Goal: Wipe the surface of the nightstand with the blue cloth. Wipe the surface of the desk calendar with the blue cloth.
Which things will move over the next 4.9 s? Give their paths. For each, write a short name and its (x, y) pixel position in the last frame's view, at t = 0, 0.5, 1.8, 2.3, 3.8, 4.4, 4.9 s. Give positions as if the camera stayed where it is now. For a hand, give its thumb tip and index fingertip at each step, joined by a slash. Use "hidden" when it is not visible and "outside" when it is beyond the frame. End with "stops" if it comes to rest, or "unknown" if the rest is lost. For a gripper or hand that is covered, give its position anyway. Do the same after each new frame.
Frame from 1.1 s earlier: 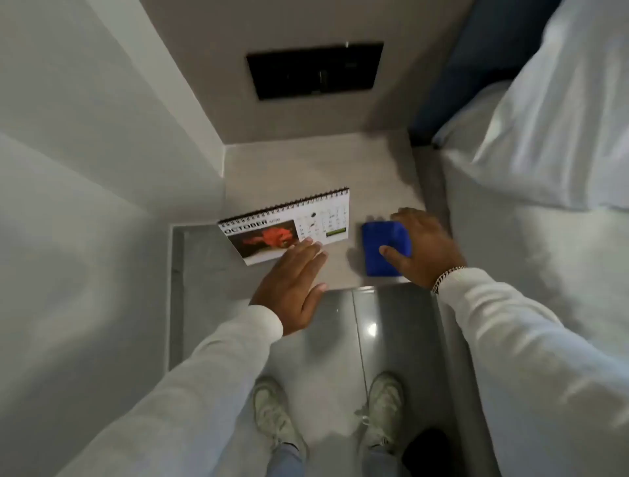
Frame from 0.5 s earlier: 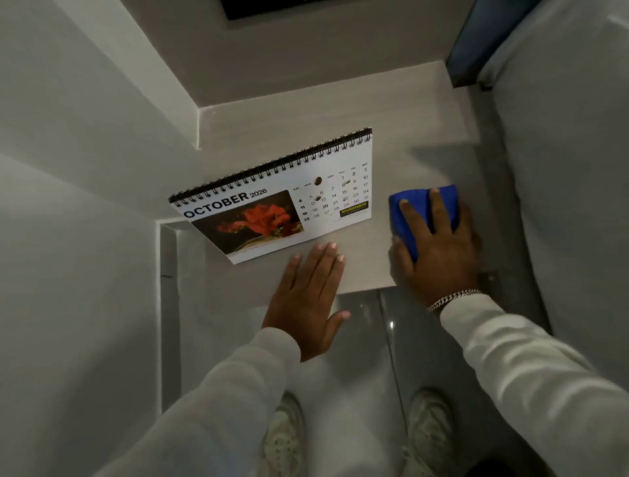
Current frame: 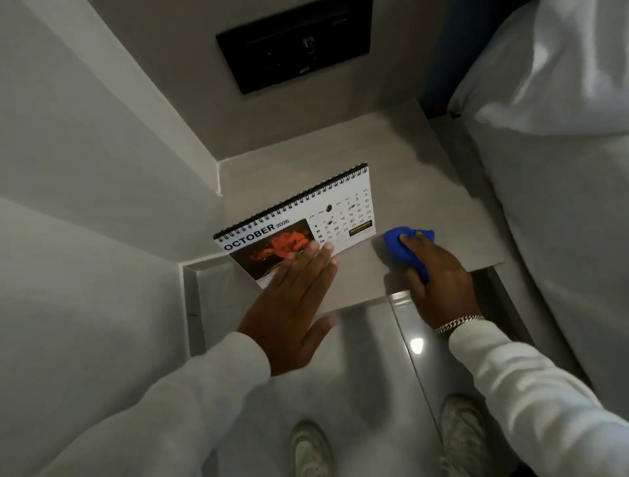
blue cloth: (409, 248) (378, 233) (348, 221) (351, 222) (352, 227) (327, 296) (411, 221)
left hand: (337, 314)/(333, 260) (311, 246)/(327, 176) (312, 243)/(328, 177) (310, 244)/(327, 176) (310, 256)/(327, 181) (318, 247)/(322, 173) (371, 307)/(348, 263)
right hand: (407, 271)/(408, 235) (369, 242)/(393, 210) (325, 238)/(348, 211) (326, 236)/(349, 210) (331, 240)/(358, 217) (334, 299)/(327, 252) (410, 254)/(404, 213)

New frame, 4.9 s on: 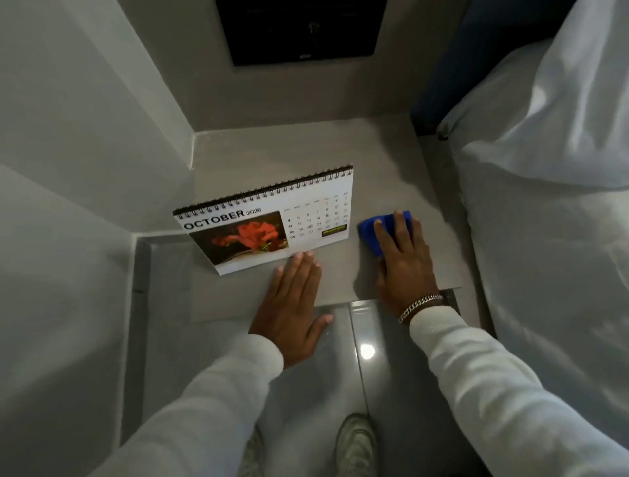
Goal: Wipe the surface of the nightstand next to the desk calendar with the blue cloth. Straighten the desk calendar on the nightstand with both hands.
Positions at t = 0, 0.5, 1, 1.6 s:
blue cloth: (385, 232) (389, 237) (375, 250) (375, 250)
spiral-bound desk calendar: (275, 220) (275, 220) (269, 206) (248, 112)
left hand: (331, 312)/(315, 264) (286, 315)/(258, 280) (168, 209)/(209, 220) (158, 89)/(183, 106)
right hand: (378, 265)/(380, 223) (357, 252)/(379, 218) (355, 180)/(340, 179) (317, 110)/(311, 85)

